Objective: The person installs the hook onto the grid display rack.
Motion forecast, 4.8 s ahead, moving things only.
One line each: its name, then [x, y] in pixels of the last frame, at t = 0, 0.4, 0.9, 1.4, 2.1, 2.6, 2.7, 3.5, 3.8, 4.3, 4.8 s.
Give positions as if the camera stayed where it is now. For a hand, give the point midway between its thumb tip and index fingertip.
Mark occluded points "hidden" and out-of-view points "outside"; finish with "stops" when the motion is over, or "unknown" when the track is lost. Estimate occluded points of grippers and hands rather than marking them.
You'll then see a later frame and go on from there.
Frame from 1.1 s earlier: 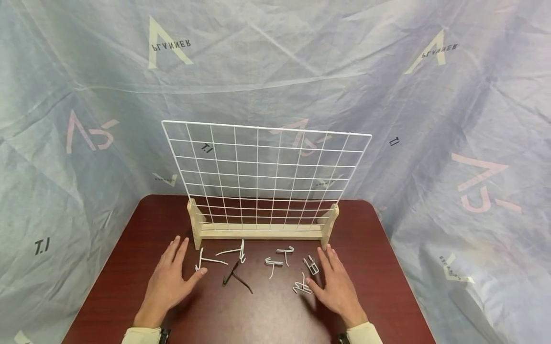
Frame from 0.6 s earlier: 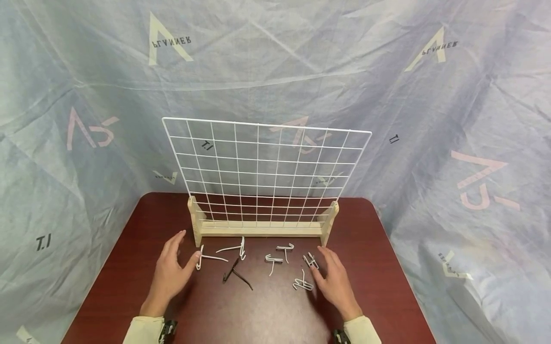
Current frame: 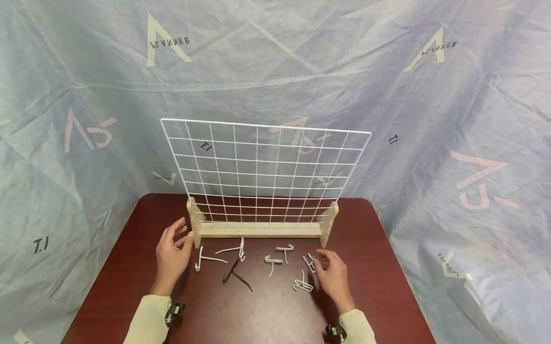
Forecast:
white metal hook: [310, 263] [310, 263] [310, 263] [308, 265] [309, 264] [310, 260] [310, 257] [313, 236] [318, 222] [332, 203] [343, 188]
right hand: [317, 257] [316, 257] [314, 257] [310, 258] [312, 258] [314, 253] [314, 251] [320, 232] [327, 221] [343, 203] [356, 188]

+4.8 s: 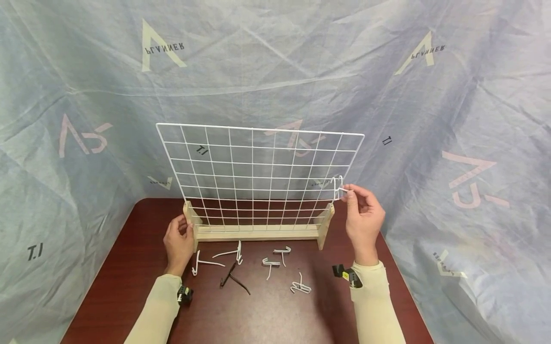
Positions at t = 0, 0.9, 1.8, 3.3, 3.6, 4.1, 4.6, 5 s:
white metal hook: [338, 188] [342, 169] [342, 176] stops
right hand: [351, 188] [350, 171] [349, 181] [320, 213] [308, 224] [298, 248] [298, 268] [298, 279]

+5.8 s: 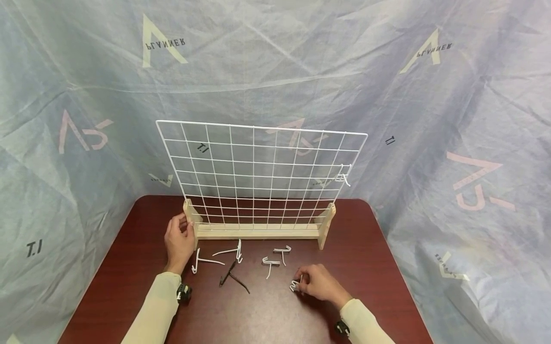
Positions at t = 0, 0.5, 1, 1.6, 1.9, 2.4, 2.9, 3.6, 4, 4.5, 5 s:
white metal hook: [297, 285] [298, 284] [298, 284] [297, 284] [298, 284] [296, 284] [297, 285] [294, 283] [293, 281] [293, 279] [290, 267]
right hand: [297, 285] [299, 282] [298, 281] [297, 277] [299, 278] [299, 280] [302, 288] [298, 283] [297, 281] [297, 279] [295, 269]

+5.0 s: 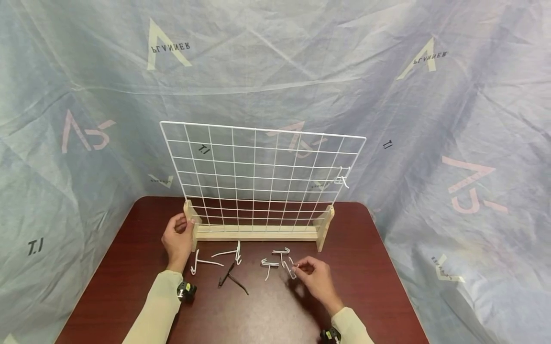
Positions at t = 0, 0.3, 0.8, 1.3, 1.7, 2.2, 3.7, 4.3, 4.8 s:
white metal hook: [289, 268] [288, 262] [290, 253] [300, 237] [304, 222] [302, 200] [305, 176] stops
right hand: [294, 269] [294, 263] [296, 256] [305, 240] [311, 227] [309, 204] [306, 183] [308, 191] [300, 206]

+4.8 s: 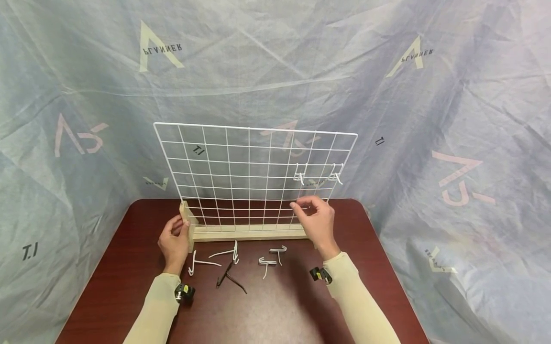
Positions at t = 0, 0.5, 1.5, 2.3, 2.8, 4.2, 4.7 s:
right hand: [295, 203] [281, 226] [272, 257] [272, 263] [271, 264] [270, 275] [272, 275]

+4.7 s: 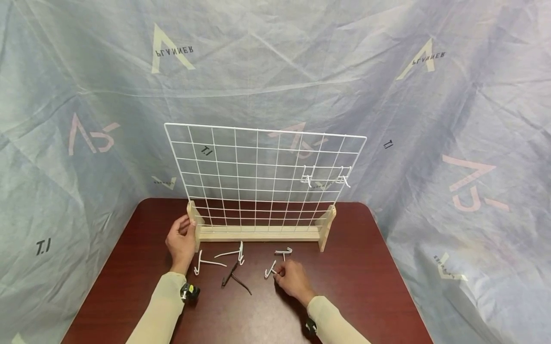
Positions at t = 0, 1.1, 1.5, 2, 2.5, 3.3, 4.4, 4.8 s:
white metal hook: [271, 270] [270, 272] [270, 271] [268, 260] [266, 247] [269, 215] [268, 179] [269, 172]
right hand: [277, 277] [275, 267] [273, 266] [271, 256] [270, 244] [273, 216] [269, 183] [269, 177]

